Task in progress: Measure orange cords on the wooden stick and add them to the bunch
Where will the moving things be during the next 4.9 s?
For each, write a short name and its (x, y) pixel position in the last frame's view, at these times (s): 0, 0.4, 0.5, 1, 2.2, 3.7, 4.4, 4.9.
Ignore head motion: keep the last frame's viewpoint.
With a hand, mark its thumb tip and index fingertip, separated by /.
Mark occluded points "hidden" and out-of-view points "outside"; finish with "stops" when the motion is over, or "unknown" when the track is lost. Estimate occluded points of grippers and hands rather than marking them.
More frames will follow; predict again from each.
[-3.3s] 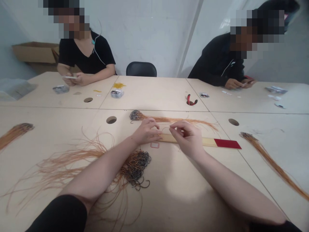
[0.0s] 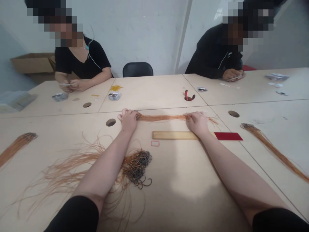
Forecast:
orange cord with metal hook: (143, 184) (143, 184) (143, 184) (145, 183) hidden (156, 129) stops
left hand: (136, 114)/(139, 115) (129, 113)/(132, 112) (126, 113)/(129, 111) (127, 115)/(130, 111) (130, 115)/(131, 113) (153, 130)/(152, 131) (154, 133)/(154, 131) (157, 139)/(158, 130)
right hand: (190, 117)/(187, 117) (191, 116)/(189, 115) (191, 115)/(190, 113) (149, 183)/(148, 179) unknown

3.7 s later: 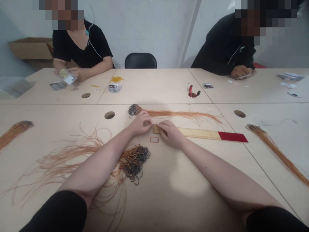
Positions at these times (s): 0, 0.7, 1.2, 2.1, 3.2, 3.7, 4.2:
left hand: (152, 126)/(151, 126) (154, 129)/(154, 127) (156, 136)/(158, 126) (154, 132)/(159, 128) (154, 125)/(157, 127) (154, 125)/(156, 130) (154, 130)/(158, 129)
right hand: (161, 129)/(155, 127) (165, 129)/(157, 127) (165, 130)/(157, 127) (158, 134)/(155, 124) stops

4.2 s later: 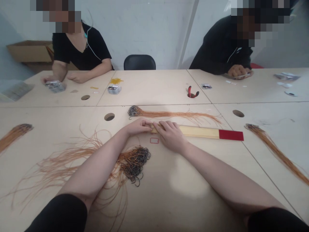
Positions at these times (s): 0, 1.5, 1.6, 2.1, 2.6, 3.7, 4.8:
wooden stick with red end: (196, 132) (202, 135) (202, 136) (201, 139) (201, 139) (204, 136) (198, 134)
orange cord with metal hook: (153, 123) (156, 125) (156, 126) (155, 128) (155, 128) (158, 131) (155, 129)
left hand: (154, 131)/(158, 130) (156, 131)/(153, 135) (155, 132)/(153, 135) (155, 135)/(151, 137) (154, 136)/(152, 139) (154, 133)/(156, 133) (155, 136)/(152, 139)
right hand: (161, 133)/(154, 123) (161, 126)/(159, 126) (161, 127)/(162, 129) (163, 129)/(165, 135) (163, 131)/(168, 136) (165, 133)/(165, 134) (162, 139)/(160, 132)

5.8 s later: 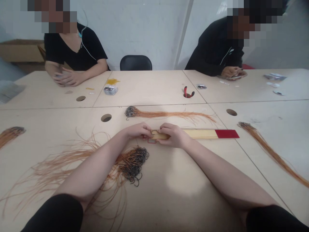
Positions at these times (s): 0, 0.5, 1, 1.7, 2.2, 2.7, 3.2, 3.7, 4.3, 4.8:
wooden stick with red end: (194, 134) (206, 135) (209, 133) (200, 138) (196, 136) stops
orange cord with metal hook: (152, 131) (158, 138) (167, 134) (152, 128) (152, 127) (151, 128) (150, 131) (150, 131) (150, 130) (153, 120)
left hand: (153, 137)/(151, 140) (152, 138)/(156, 144) (150, 138)/(156, 144) (149, 124)/(153, 124) (151, 129)/(156, 120) (151, 129)/(154, 121) (149, 124)/(151, 120) (149, 124)/(152, 121) (146, 122)/(148, 120) (152, 127)/(155, 119)
right hand: (159, 139)/(159, 136) (165, 142)/(166, 140) (181, 140)/(177, 136) (159, 136)/(160, 132) (159, 136)/(159, 132) (158, 138)/(157, 133) (156, 140)/(155, 137) (155, 140)/(154, 137) (155, 138)/(152, 135) (160, 133)/(155, 123)

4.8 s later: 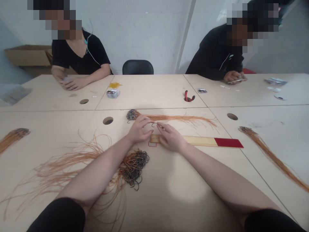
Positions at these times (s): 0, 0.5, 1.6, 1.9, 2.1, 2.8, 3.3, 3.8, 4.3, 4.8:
orange cord with metal hook: (154, 123) (154, 124) (155, 121) (156, 120) (155, 120) (155, 121) (152, 118) stops
left hand: (153, 131)/(156, 123) (154, 128)/(156, 123) (153, 126)/(154, 121) (153, 125)/(154, 120) (152, 125)/(153, 120) (152, 125)/(154, 121) (149, 121)/(150, 117) (136, 115)/(137, 113) stops

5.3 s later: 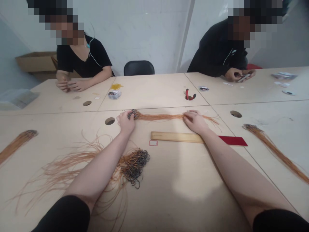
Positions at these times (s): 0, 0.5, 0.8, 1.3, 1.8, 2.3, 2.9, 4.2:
orange cord with metal hook: hidden hidden hidden hidden (147, 153) (146, 153) (146, 149) (179, 128)
left hand: (132, 114)/(132, 112) (130, 118)/(132, 112) (131, 121)/(133, 112) (131, 120)/(133, 113) (132, 120)/(133, 113) (132, 119)/(133, 113) (132, 119)/(133, 113) (135, 118)/(137, 114)
right hand: (185, 118)/(183, 115) (185, 118)/(181, 116) (153, 152)/(153, 150) (148, 161)/(152, 159) (148, 160)/(146, 156) (149, 159)/(148, 159) (150, 152)/(148, 155) (184, 126)/(183, 129)

